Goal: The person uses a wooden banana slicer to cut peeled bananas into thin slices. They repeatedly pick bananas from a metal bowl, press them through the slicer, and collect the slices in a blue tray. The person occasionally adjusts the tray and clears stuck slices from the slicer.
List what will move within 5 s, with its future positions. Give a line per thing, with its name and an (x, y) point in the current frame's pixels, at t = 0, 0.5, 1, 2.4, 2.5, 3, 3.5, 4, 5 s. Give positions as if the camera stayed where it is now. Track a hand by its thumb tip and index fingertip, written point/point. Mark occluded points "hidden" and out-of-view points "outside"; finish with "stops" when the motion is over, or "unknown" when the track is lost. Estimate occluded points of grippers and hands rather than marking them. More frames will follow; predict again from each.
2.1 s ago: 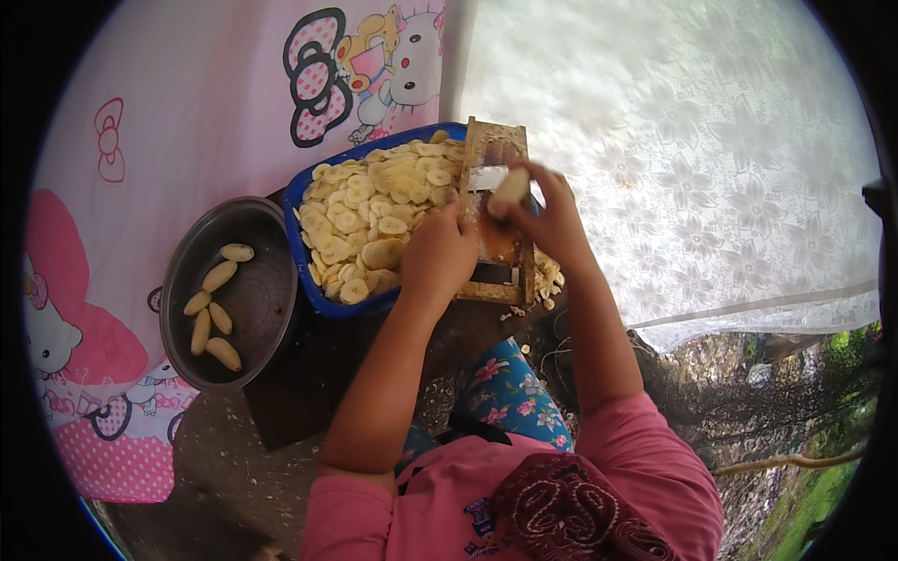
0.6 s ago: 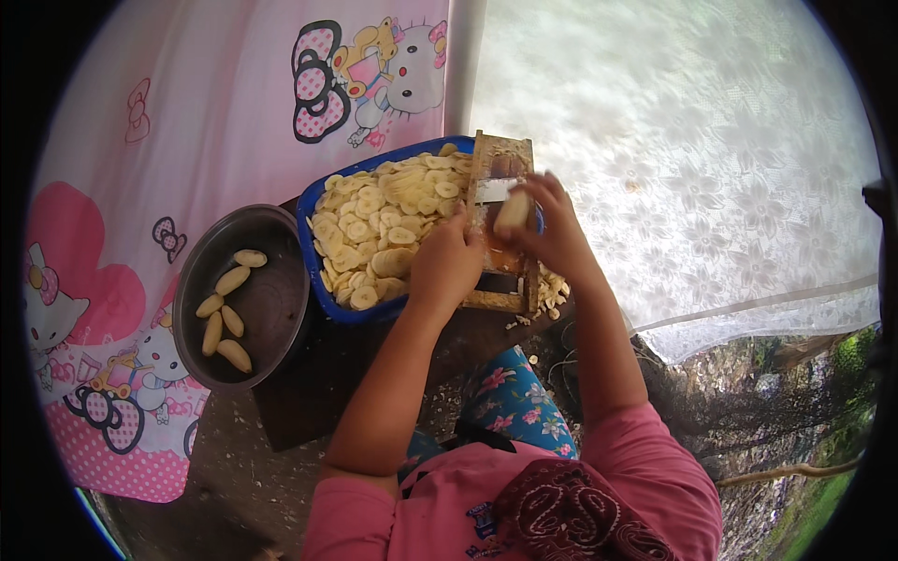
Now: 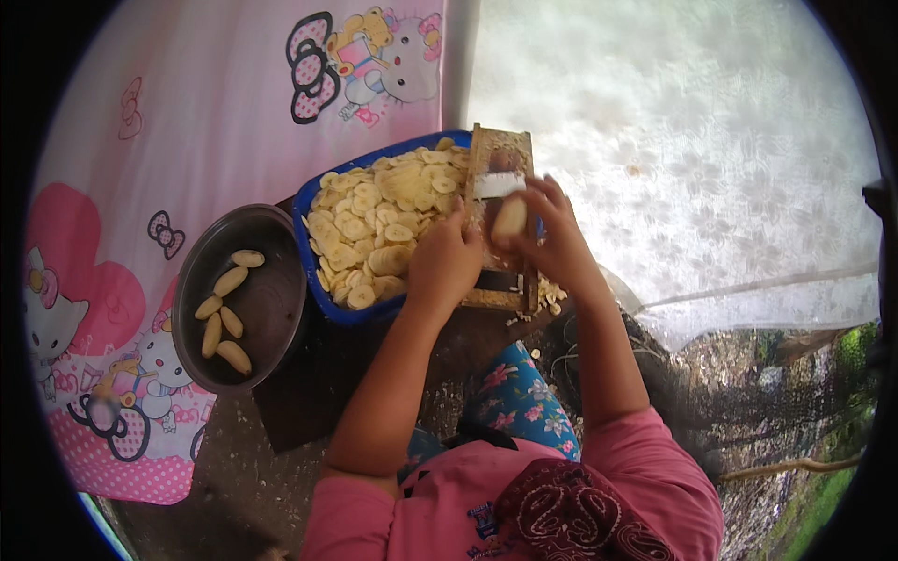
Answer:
peeled banana: (509, 219) (506, 218) (509, 224) (499, 169) (500, 169) (503, 202) (515, 201) (505, 191) (510, 197)
left hand: (471, 229)/(456, 203) (468, 227)/(454, 202) (467, 228)/(453, 201) (402, 184)/(403, 162) (423, 164)/(427, 147) (477, 228)/(458, 200) (506, 264)/(496, 232) (433, 208)/(431, 198) (470, 238)/(457, 204)
right hand: (503, 238)/(513, 193) (503, 236)/(512, 191) (502, 241)/(511, 196) (489, 182)/(504, 150) (489, 180)/(504, 148) (497, 214)/(508, 179) (510, 213)/(519, 180) (497, 209)/(507, 164) (502, 212)/(512, 169)

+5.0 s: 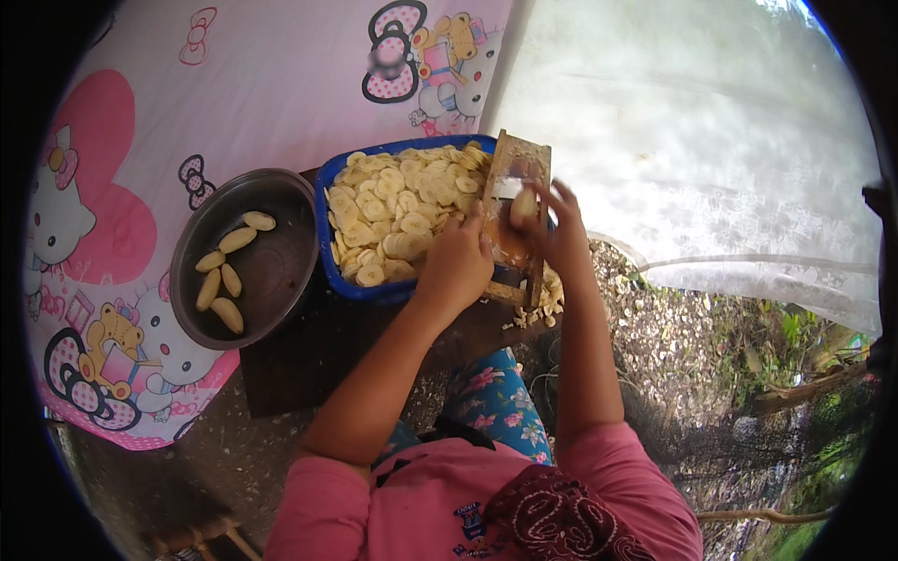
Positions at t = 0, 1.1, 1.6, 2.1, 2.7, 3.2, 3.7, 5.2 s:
peeled banana: (523, 206) (560, 201) (534, 217) (523, 205) (521, 224) (527, 186) (520, 211) (517, 201)
left hand: (481, 236)/(474, 203) (509, 267)/(514, 240) (504, 259)/(502, 254) (480, 235)/(468, 212) (477, 248)/(470, 210) (478, 246)/(471, 210) (507, 262)/(510, 222) (461, 221)/(455, 203)
right hand: (514, 218)/(530, 181) (549, 209)/(569, 185) (525, 230)/(540, 200) (513, 220)/(530, 185) (514, 236)/(527, 200) (516, 195)/(531, 169) (510, 225)/(524, 194) (508, 216)/(521, 184)

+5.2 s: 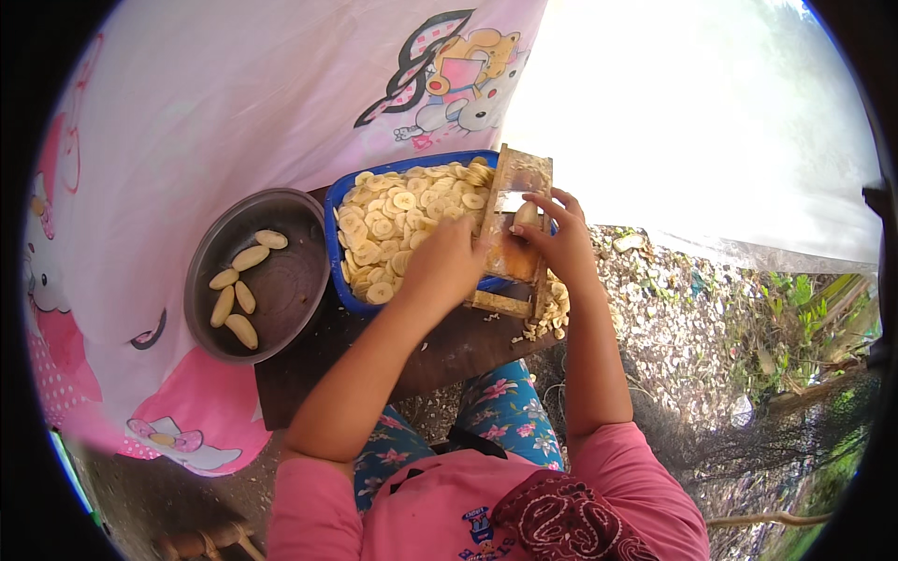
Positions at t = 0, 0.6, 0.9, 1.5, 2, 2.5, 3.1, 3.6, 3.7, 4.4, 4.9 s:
peeled banana: (525, 216) (537, 210) (553, 209) (528, 224) (534, 223) (529, 241) (526, 242) (530, 201) (535, 209) (532, 225) (529, 224)
left hand: (469, 238)/(463, 219) (486, 254)/(477, 224) (519, 230)/(520, 218) (465, 217)/(460, 210) (486, 263)/(477, 228) (488, 263)/(478, 229) (488, 265)/(480, 228) (487, 262)/(479, 226) (487, 261)/(480, 227) (494, 252)/(480, 222) (491, 251)/(480, 220)
right hand: (516, 231)/(529, 198) (528, 216)/(541, 194) (547, 215)/(562, 198) (524, 229)/(531, 206) (526, 232)/(535, 203) (527, 245)/(529, 219) (518, 244)/(525, 221) (528, 205)/(534, 189) (532, 212)/(542, 197) (532, 225)/(534, 216) (531, 228)/(532, 221)

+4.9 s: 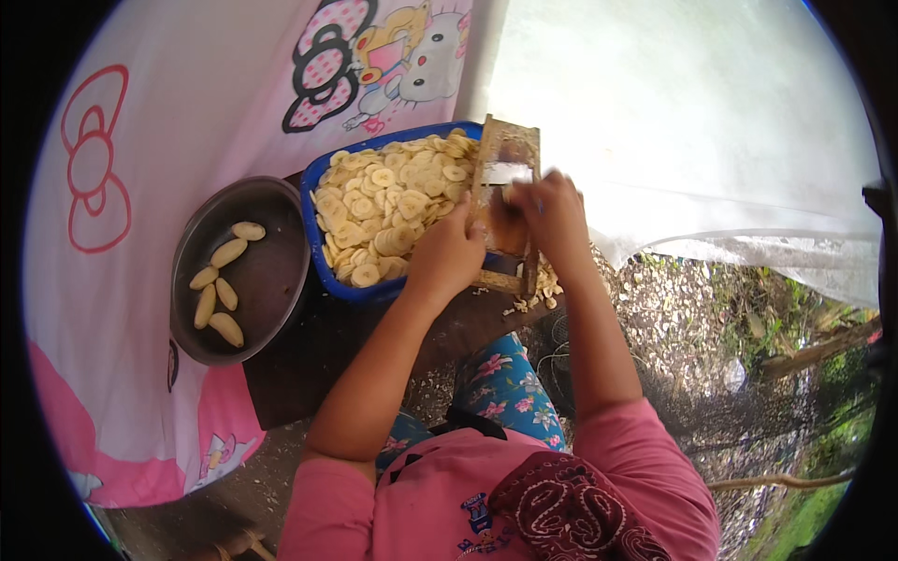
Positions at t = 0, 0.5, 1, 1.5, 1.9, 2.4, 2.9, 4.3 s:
wooden banana slicer: (504, 206) (502, 207) (503, 205) (503, 203) (503, 203) (436, 154) (400, 131) (401, 196)
peeled banana: (514, 194) (515, 174) (514, 163) (505, 196) (513, 218) (454, 127) hidden (402, 199)
left hand: (476, 224)/(462, 193) (475, 224)/(460, 194) (474, 224)/(460, 195) (475, 225)/(460, 195) (474, 224)/(459, 195) (397, 167)/(405, 150) (355, 144)/(370, 135) (373, 209)/(367, 194)
right hand: (516, 197)/(516, 190) (514, 176)/(518, 170) (512, 168)/(514, 160) (506, 199)/(509, 184) (514, 221)/(518, 203) (523, 122)/(512, 114) (500, 188)/(485, 171) (408, 194)/(404, 179)

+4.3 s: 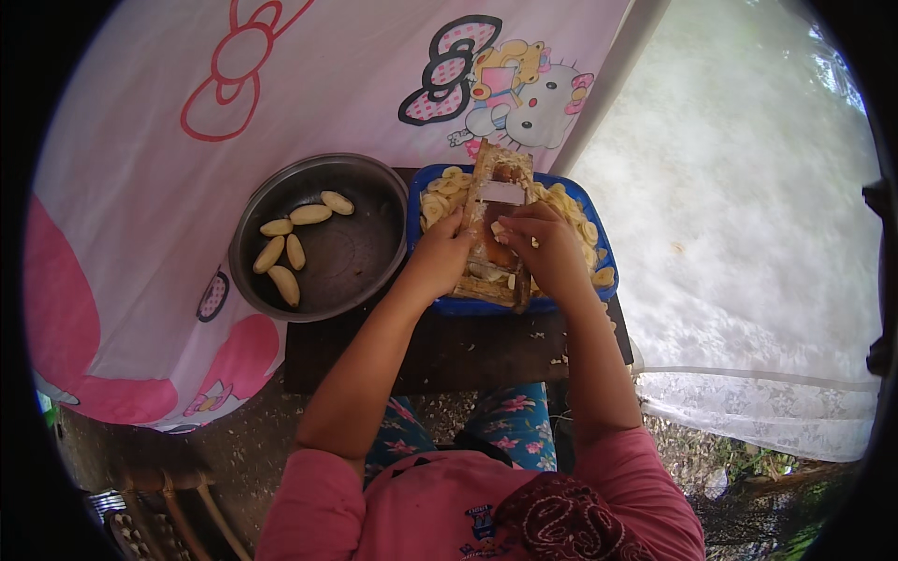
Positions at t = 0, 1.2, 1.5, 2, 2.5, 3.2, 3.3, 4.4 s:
wooden banana slicer: (495, 226) (498, 224) (494, 223) (494, 224) (492, 225) (477, 229) (477, 229) (489, 229)
peeled banana: (500, 230) (509, 187) (506, 203) (507, 191) (509, 193) hidden hidden hidden
peeled banana: (310, 215) (310, 215) (310, 215) (310, 215) (310, 215) (319, 214) (316, 214) (547, 163)
left hand: (471, 229)/(465, 213) (468, 229)/(474, 215) (467, 231)/(474, 216) (466, 231)/(474, 215) (467, 230)/(467, 210) (319, 198)/(317, 186) (309, 207)/(307, 194) (480, 226)/(458, 198)
right hand: (507, 228)/(506, 213) (507, 192)/(508, 182) (505, 208)/(508, 197) (506, 195)/(511, 183) (506, 194)/(512, 187) (631, 282)/(630, 278) (628, 295)/(627, 292) (523, 169)/(551, 137)

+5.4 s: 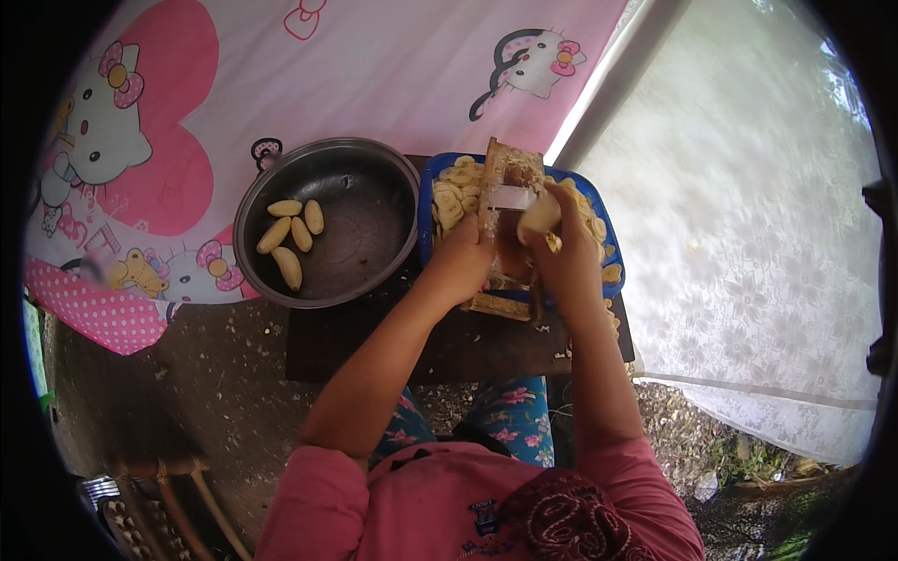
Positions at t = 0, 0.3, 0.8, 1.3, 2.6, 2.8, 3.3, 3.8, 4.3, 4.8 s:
peeled banana: (539, 215) (537, 164) (528, 166) (532, 186) (527, 171) (522, 234) (520, 217) (525, 188) (522, 170) (522, 166)
right hand: (529, 225)/(549, 181) (528, 182)/(545, 143) (524, 186)/(536, 144) (526, 207)/(538, 164) (521, 188)/(530, 155) (520, 237)/(530, 197) (520, 220)/(530, 187) (520, 205)/(531, 172) (514, 190)/(527, 159) (516, 185)/(526, 154)

